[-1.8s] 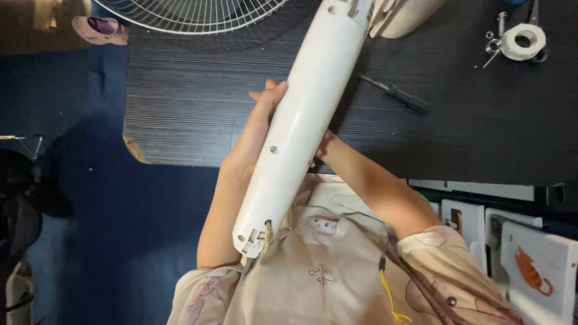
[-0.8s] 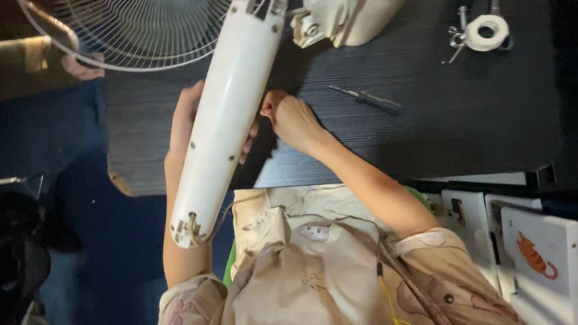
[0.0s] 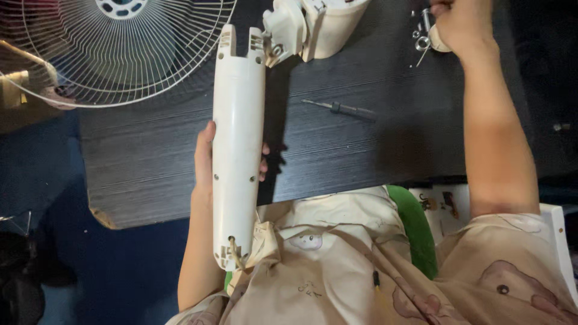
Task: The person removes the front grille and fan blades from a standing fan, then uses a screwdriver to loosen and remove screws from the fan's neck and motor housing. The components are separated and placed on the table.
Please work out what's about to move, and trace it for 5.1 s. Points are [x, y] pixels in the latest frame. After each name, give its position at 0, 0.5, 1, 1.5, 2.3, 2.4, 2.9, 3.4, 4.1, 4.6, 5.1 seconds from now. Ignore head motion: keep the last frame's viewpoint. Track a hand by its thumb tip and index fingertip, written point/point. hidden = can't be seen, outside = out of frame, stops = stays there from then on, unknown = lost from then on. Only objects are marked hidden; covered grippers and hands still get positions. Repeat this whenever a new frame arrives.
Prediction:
white fan neck with blue button panel: [238, 144] [253, 144] [267, 134] [237, 144] [211, 154] [206, 153] [192, 138] [135, 204] stops
white fan motor housing: [327, 25] [327, 25] [327, 25] [327, 25] [327, 25] [327, 25] [327, 25] [327, 25] [317, 19] [301, 115] [300, 168]
black-handled screwdriver: [340, 108] [340, 108] [340, 108] [340, 108] [340, 108] [340, 108] [340, 108] [332, 104] [371, 73] [417, 52] [345, 131]
left hand: [206, 122]/[260, 126] [246, 123]/[262, 122] [298, 128]/[244, 94] [238, 121]/[229, 97] [214, 145]/[214, 125] [211, 145]/[203, 121] [201, 143]/[184, 104] [258, 74]/[222, 30] [264, 3]/[256, 7] [246, 98]/[248, 89] [250, 140]/[254, 125]
right hand: [434, 7]/[432, 5] [304, 137]/[274, 139] [290, 124]/[260, 120] [298, 128]/[281, 126] [414, 20]/[410, 19] [415, 20]/[409, 20] outside [338, 112]/[346, 91] [382, 87]/[384, 82] [420, 73]/[460, 55] [417, 50]/[400, 103]

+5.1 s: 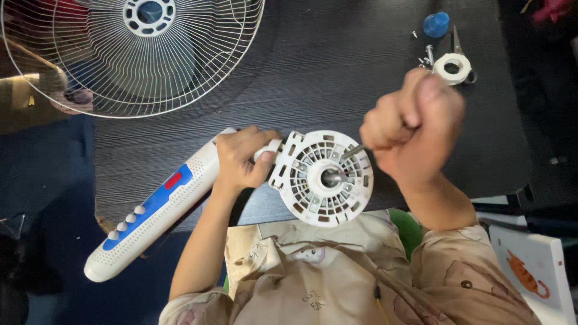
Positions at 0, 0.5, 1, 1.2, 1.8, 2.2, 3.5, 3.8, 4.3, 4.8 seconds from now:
black-handled screwdriver: [366, 146] [350, 142] [390, 126] [362, 129] [359, 146] [354, 141] [337, 132] [294, 98] [308, 105] [305, 101]
left hand: [273, 149]/[276, 136] [271, 157]/[274, 140] [272, 157]/[274, 133] [280, 154]/[274, 111] [346, 166]/[353, 116] [347, 163]/[348, 136] [336, 154]/[339, 127] [309, 122]/[304, 98] [320, 128]/[316, 102] [318, 126]/[318, 99]
right hand: [437, 80]/[418, 125] [410, 109]/[403, 142] [386, 161]/[373, 157] [375, 155]/[361, 133] [347, 182]/[348, 142] [366, 153]/[369, 125] [366, 127]/[365, 111] [337, 162]/[345, 152] [331, 162]/[339, 153] [371, 131]/[365, 122]

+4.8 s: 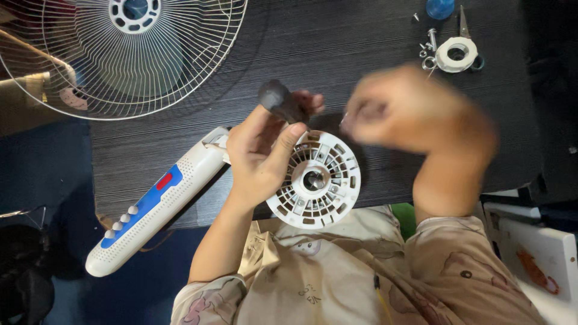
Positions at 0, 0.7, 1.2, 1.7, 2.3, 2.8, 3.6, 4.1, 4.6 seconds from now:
black-handled screwdriver: [284, 105] [276, 124] [294, 200] [302, 199] [328, 191] [348, 191] [357, 185] [362, 183] [365, 183]
small silver screw: [344, 117] [404, 37] [404, 37] hidden hidden hidden hidden hidden hidden
left hand: [305, 126]/[304, 98] [287, 141]/[293, 114] [320, 206]/[317, 185] [326, 208]/[318, 184] [317, 204]/[332, 171] [344, 202]/[339, 169] [349, 198]/[350, 161] [352, 200]/[350, 165] [354, 202]/[351, 166]
right hand: [366, 125]/[360, 116] [460, 19]/[461, 12] [422, 16]/[434, 16] [419, 29]/[418, 24] [445, 53]/[449, 46] [349, 217]/[335, 173] [363, 202]/[363, 159] [365, 202]/[364, 154] [381, 207]/[369, 155]

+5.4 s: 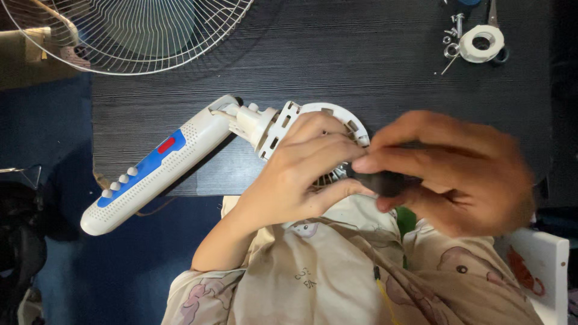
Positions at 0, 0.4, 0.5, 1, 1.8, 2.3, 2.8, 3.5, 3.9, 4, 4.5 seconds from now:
black-handled screwdriver: [375, 179] [373, 168] [361, 168] [362, 170] [364, 166] [375, 170] [373, 176] [333, 165] [222, 180] [203, 186] [241, 179]
left hand: [365, 190]/[360, 151] [362, 180]/[366, 152] [365, 180]/[357, 157] [373, 191]/[366, 149] [365, 194]/[372, 152] [373, 188]/[381, 154] [371, 201]/[373, 161] [357, 188]/[349, 157] [270, 191]/[248, 160] [252, 195]/[229, 165] [279, 193]/[260, 168]
right hand: [376, 186]/[362, 151] [382, 182]/[397, 150] [383, 189]/[385, 177] [427, 208]/[398, 183] [375, 188]/[390, 146] [418, 205]/[412, 179] [401, 223]/[394, 203] [416, 161]/[413, 141] [354, 177]/[342, 165] [357, 174]/[346, 165] [353, 172]/[362, 164]

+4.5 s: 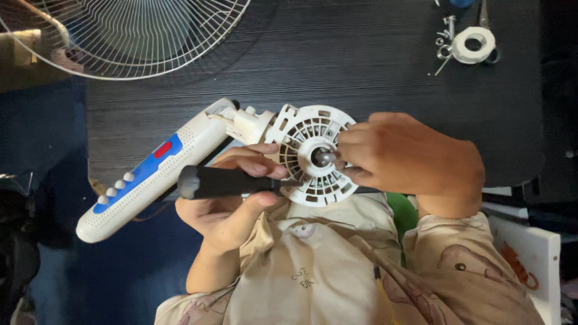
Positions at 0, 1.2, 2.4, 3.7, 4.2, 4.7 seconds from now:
black-handled screwdriver: [237, 183] [275, 171] [293, 145] [345, 165] [341, 168] [333, 163]
left hand: [275, 197]/[255, 172] [302, 187]/[295, 166] [314, 164]/[308, 143] [337, 178]/[338, 153] [333, 177]/[324, 148] [337, 177]/[333, 144]
right hand: [347, 175]/[356, 167] [466, 30]/[464, 15] [398, 116]/[393, 101] [362, 166]/[354, 145] [356, 169]/[347, 165] [354, 173]/[349, 167]

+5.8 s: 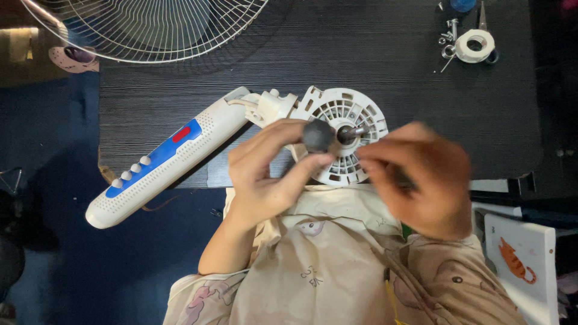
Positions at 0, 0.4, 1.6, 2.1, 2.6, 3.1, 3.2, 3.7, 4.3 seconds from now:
black-handled screwdriver: [317, 137] [286, 126] [282, 133] [292, 123] [285, 112] [292, 105] [291, 106] [285, 116] [320, 118]
left hand: [330, 156]/[317, 132] [305, 145]/[293, 121] [304, 144]/[295, 124] [313, 135]/[305, 112] [306, 123]/[300, 102] [305, 119]/[307, 98] [304, 122]/[307, 100] [298, 133]/[301, 112] [315, 140]/[316, 109]
right hand: [357, 161]/[360, 150] [335, 169]/[343, 165] [357, 175]/[373, 168] [455, 55]/[462, 58] [480, 32]/[478, 29] [429, 43]/[430, 43] [420, 58]/[421, 60] [411, 89]/[412, 88] [373, 137]/[384, 115]

